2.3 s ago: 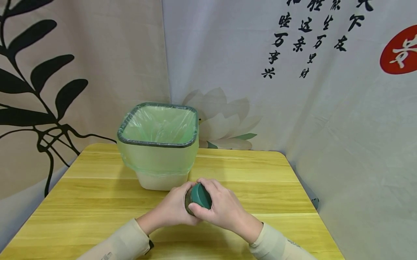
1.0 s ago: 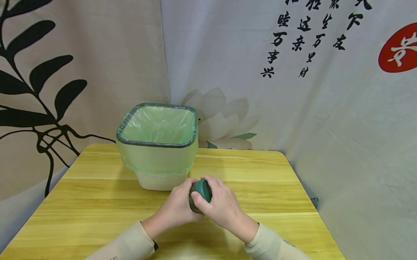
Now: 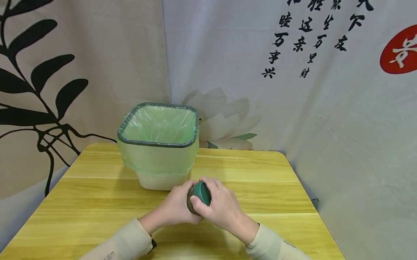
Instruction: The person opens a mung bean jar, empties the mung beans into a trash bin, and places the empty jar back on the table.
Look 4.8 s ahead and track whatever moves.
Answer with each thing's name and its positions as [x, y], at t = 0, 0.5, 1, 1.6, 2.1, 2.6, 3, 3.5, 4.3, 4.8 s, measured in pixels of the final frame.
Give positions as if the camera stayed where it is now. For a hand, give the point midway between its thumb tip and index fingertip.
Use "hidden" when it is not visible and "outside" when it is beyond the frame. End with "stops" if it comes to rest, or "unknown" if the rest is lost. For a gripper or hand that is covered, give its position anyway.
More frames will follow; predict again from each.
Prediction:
left hand: [199, 202] [200, 202] [198, 206] [196, 199] [193, 194] [196, 197] [197, 199] [198, 201] [200, 204] [201, 207]
right hand: [193, 189] [193, 190] [190, 193] [192, 189] [193, 185] [194, 185] [194, 188] [192, 192] [190, 195] [189, 198]

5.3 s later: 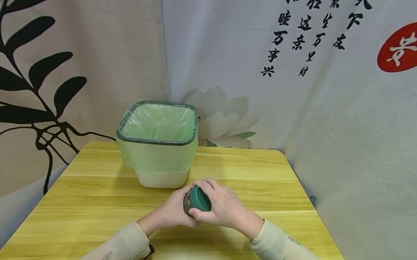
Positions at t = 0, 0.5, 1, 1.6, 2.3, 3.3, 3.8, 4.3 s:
clear jar of mung beans: [192, 203] [191, 202] [192, 202] [192, 202] [193, 202] [189, 203] [184, 203] [182, 204]
teal jar lid: [201, 199] [202, 195] [203, 195] [204, 193] [205, 192] [217, 185] [237, 179] [253, 177]
left hand: [200, 205] [198, 204] [199, 203] [199, 202] [199, 203] [193, 204] [186, 204] [185, 204]
right hand: [188, 196] [189, 192] [189, 191] [190, 190] [191, 188] [203, 181] [225, 173] [242, 171]

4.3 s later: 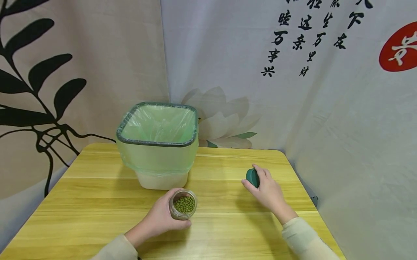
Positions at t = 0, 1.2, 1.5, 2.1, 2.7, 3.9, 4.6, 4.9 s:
teal jar lid: [254, 178] [258, 185] [256, 186] [256, 189] stops
right hand: [243, 172] [249, 180] [248, 182] [247, 186] stops

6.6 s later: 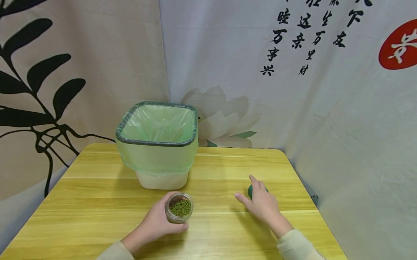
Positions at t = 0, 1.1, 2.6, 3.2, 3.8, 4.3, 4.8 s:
clear jar of mung beans: [179, 208] [157, 199] [147, 195] [144, 196] [141, 194] [130, 190] [114, 178]
trash bin with green liner: [158, 145] [158, 145] [158, 145] [159, 145] [165, 147] [167, 148] [170, 147]
left hand: [183, 209] [162, 198] [152, 193] [150, 193] [148, 192] [136, 187] [119, 176]
right hand: [239, 184] [216, 173] [180, 144] [179, 147] [187, 148] [189, 150] [192, 149]

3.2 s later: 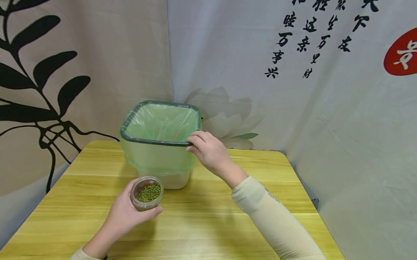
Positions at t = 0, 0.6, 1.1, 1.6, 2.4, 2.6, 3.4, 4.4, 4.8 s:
clear jar of mung beans: [147, 194] [144, 193] [133, 188] [117, 176] [109, 148] [110, 137] [136, 108] [154, 108] [156, 109]
trash bin with green liner: [162, 144] [169, 146] [171, 147] stops
left hand: [152, 191] [151, 191] [139, 186] [122, 174] [115, 149] [116, 138] [138, 109] [151, 110] [152, 110]
right hand: [183, 147] [190, 148] [193, 150] [196, 149] [195, 151] stops

